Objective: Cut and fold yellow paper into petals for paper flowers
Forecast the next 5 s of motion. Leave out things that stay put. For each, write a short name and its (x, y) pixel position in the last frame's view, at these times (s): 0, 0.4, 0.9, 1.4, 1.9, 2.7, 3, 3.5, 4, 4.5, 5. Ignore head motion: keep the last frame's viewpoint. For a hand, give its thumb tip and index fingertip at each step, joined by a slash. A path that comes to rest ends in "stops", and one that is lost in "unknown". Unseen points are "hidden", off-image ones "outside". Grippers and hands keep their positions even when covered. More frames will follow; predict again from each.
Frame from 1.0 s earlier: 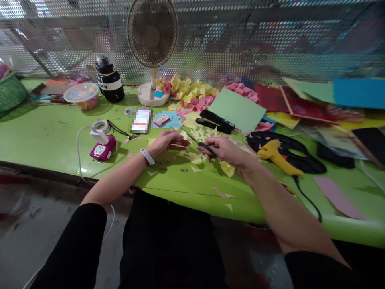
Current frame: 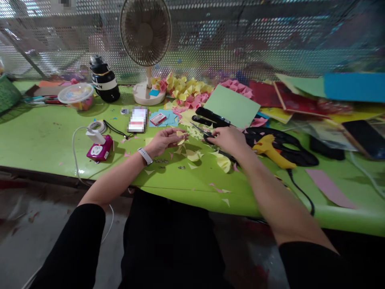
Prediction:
black-handled scissors: (203, 134) (196, 128) stops
folded yellow paper petal: (181, 137) (192, 135) (209, 125) (195, 136) (193, 144) (192, 140) (192, 140) (192, 140) (191, 138) (191, 137) (187, 135)
folded yellow paper petal: (193, 156) (193, 156) (196, 156) (193, 146) hidden hidden hidden hidden hidden hidden hidden
left hand: (183, 137)/(184, 132) (192, 141)/(197, 131) (194, 153)/(192, 146) (192, 143)/(190, 137) (192, 142)/(193, 137) (190, 141)/(187, 145) (189, 142)/(184, 144) (189, 143)/(185, 142) (188, 142)/(184, 141) (187, 141)/(183, 140) (181, 137)/(177, 137)
right hand: (206, 139)/(211, 139) (190, 140)/(192, 138) (205, 125)/(208, 123) (194, 142)/(191, 134) (191, 145)/(191, 131) (193, 140)/(193, 133) (193, 138)/(193, 133) (193, 140)/(192, 134) (193, 139)/(192, 134) (192, 139)/(192, 133) (199, 135)/(197, 130)

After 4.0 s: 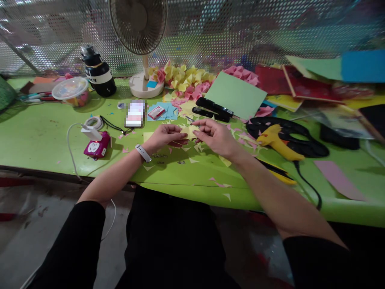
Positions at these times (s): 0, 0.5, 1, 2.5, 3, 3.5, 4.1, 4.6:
black stapler: (213, 111) (213, 111) (213, 111) (192, 155) (192, 159) (188, 158) stops
folded yellow paper petal: (190, 132) (190, 131) (185, 128) (172, 155) stops
left hand: (187, 136)/(183, 135) (185, 135)/(181, 134) (179, 131)/(175, 131) (170, 153)/(168, 154) (172, 155)/(169, 152) (174, 156)/(169, 152) stops
right hand: (192, 133)/(191, 127) (191, 132)/(190, 127) (198, 128)/(197, 123) (194, 158)/(189, 149) (165, 124)/(172, 117) (163, 128)/(171, 125) (166, 129)/(171, 127) (167, 130)/(171, 128)

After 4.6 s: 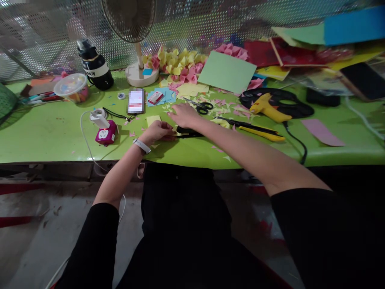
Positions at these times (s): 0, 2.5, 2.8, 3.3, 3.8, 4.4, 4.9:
black stapler: (190, 132) (188, 130) (191, 130) (188, 126) (228, 81) (227, 91) (227, 91)
folded yellow paper petal: (176, 130) (174, 129) (177, 129) (175, 125) (188, 102) (192, 104) (191, 105)
left hand: (178, 134)/(172, 131) (175, 107)/(179, 101) (175, 131)/(175, 126) (176, 131)/(175, 126) (183, 105)/(181, 101) (188, 108)/(188, 102) (188, 107)/(187, 101)

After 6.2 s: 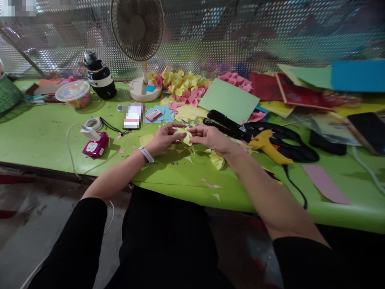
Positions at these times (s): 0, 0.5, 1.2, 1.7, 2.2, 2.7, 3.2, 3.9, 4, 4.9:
left hand: (186, 135)/(185, 128) (187, 135)/(185, 127) (187, 139)/(188, 128) (188, 143)/(188, 131) (187, 140)/(185, 127) (182, 131)/(182, 129) stops
right hand: (186, 141)/(184, 135) (185, 141)/(182, 135) (185, 142)/(184, 139) (188, 139)/(185, 139) (185, 133)/(189, 135) (185, 136)/(187, 137) (187, 133)/(188, 128) (188, 135)/(186, 124) (189, 135)/(186, 124) (188, 134)/(189, 129)

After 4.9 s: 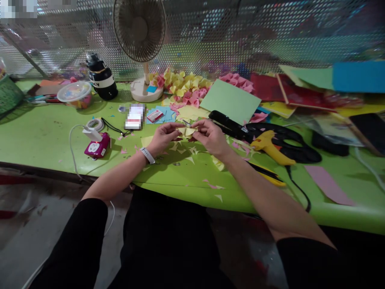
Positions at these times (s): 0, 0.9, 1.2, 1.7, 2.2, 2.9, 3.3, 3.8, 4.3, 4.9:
right hand: (190, 134)/(191, 130) (191, 133)/(185, 129) (187, 136)/(181, 128) (193, 131)/(188, 129) (193, 130)/(190, 130) (191, 134)/(184, 132) (190, 135)/(185, 133) (198, 127)/(193, 124) (197, 128)/(192, 126) (193, 134)/(188, 131)

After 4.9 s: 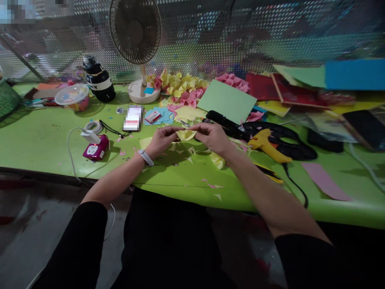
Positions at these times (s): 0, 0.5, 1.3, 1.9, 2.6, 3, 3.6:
left hand: (179, 135)/(185, 130) (178, 137)/(184, 131) (177, 136)/(183, 134) (177, 136)/(184, 129) (179, 140)/(184, 132) (180, 144)/(186, 137) (180, 136)/(184, 133)
right hand: (191, 134)/(186, 132) (193, 134)/(183, 132) (192, 134)/(185, 134) (191, 135)/(183, 133) (188, 140)/(187, 145) (184, 146)/(178, 138) (189, 135)/(185, 127)

